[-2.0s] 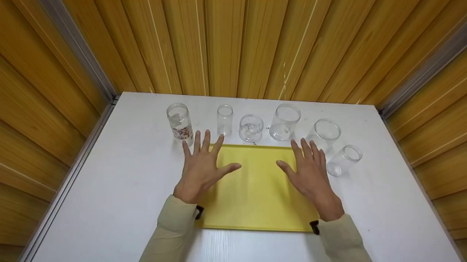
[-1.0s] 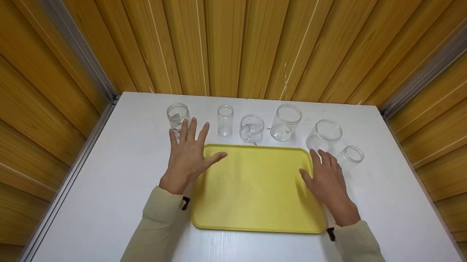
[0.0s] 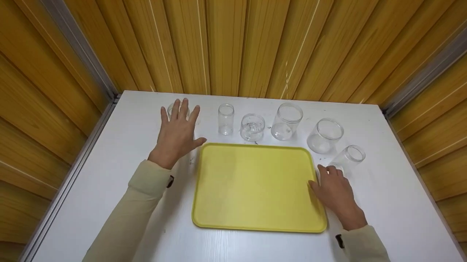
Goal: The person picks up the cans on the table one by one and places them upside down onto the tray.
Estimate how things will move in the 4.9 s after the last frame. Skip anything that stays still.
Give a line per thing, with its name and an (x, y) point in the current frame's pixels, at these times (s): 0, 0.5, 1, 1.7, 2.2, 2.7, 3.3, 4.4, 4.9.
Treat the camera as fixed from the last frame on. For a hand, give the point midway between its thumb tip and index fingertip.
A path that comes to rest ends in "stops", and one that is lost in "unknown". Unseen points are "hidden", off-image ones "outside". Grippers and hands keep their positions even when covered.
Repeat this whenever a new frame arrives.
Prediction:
tall clear jar with printed label: (180, 122) (180, 122) (180, 122) (180, 122) (185, 124) (186, 123) (187, 124) (198, 123) (208, 127)
left hand: (206, 126) (201, 123) (194, 115) (187, 112) (188, 112) (188, 114) (186, 112) (191, 115) (197, 120)

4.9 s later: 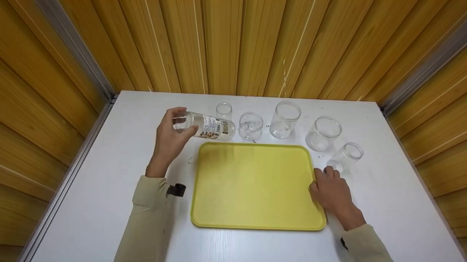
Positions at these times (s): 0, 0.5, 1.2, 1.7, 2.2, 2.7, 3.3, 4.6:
tall clear jar with printed label: (205, 126) (212, 129) (221, 134) (224, 136) (229, 139) (236, 142) (244, 147) (254, 152)
left hand: (195, 119) (201, 124) (204, 130) (205, 132) (209, 134) (215, 137) (222, 141) (233, 145)
right hand: (321, 181) (320, 180) (320, 178) (319, 177) (306, 165) (296, 159) (287, 154) (282, 153)

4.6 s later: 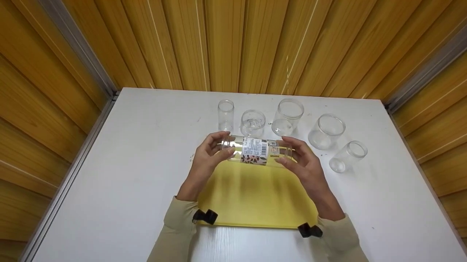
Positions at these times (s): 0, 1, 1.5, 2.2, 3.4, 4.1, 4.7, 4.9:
tall clear jar with printed label: (256, 151) (266, 150) (270, 146) (282, 143) (296, 149) (299, 148) stops
left hand: (235, 143) (215, 142) (208, 148) (206, 157) (201, 162) stops
right hand: (285, 151) (294, 149) (297, 145) (310, 142) (311, 145) (307, 143) (304, 139) (303, 137)

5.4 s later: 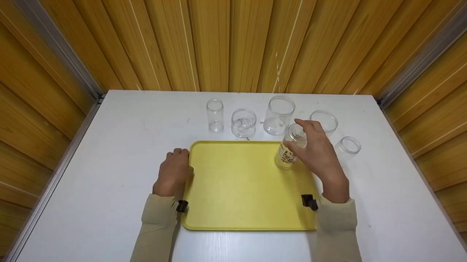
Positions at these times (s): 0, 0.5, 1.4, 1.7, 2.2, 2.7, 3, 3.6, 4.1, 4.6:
right hand: (295, 135) (295, 133) (338, 125) (357, 127) (354, 134) (350, 139) (345, 141) (345, 145) (347, 145) (352, 141)

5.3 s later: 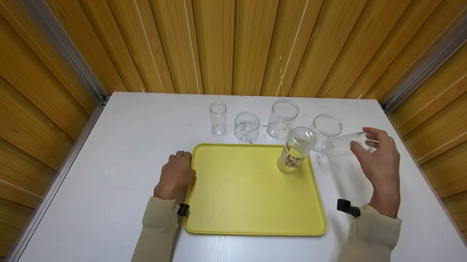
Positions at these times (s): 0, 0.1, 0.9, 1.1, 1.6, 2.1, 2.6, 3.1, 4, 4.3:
slim clear unlabeled jar: (347, 144) (348, 143) (349, 139) (350, 135) (349, 128) (337, 124) (328, 123) (315, 122) (298, 125) (290, 127)
left hand: (194, 167) (194, 167) (194, 166) (194, 166) (194, 166) (195, 166) (195, 166) (198, 162) (229, 135) (229, 125)
right hand: (363, 137) (365, 136) (370, 133) (373, 132) (378, 127) (366, 123) (356, 122) (343, 121) (325, 124) (316, 125)

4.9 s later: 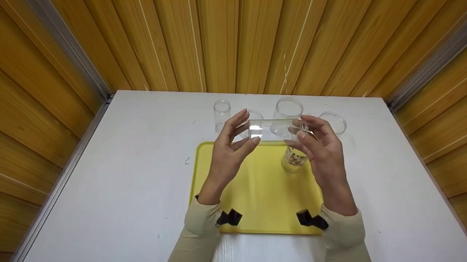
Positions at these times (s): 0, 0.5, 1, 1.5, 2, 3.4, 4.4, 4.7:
slim clear unlabeled jar: (278, 130) (270, 132) (264, 132) (251, 131) (247, 132) (228, 140) (218, 148) (217, 150)
left hand: (256, 127) (256, 132) (250, 132) (241, 130) (238, 131) (225, 134) (220, 141) (219, 143)
right hand: (304, 128) (295, 131) (295, 133) (313, 131) (318, 137) (324, 151) (319, 160) (319, 164)

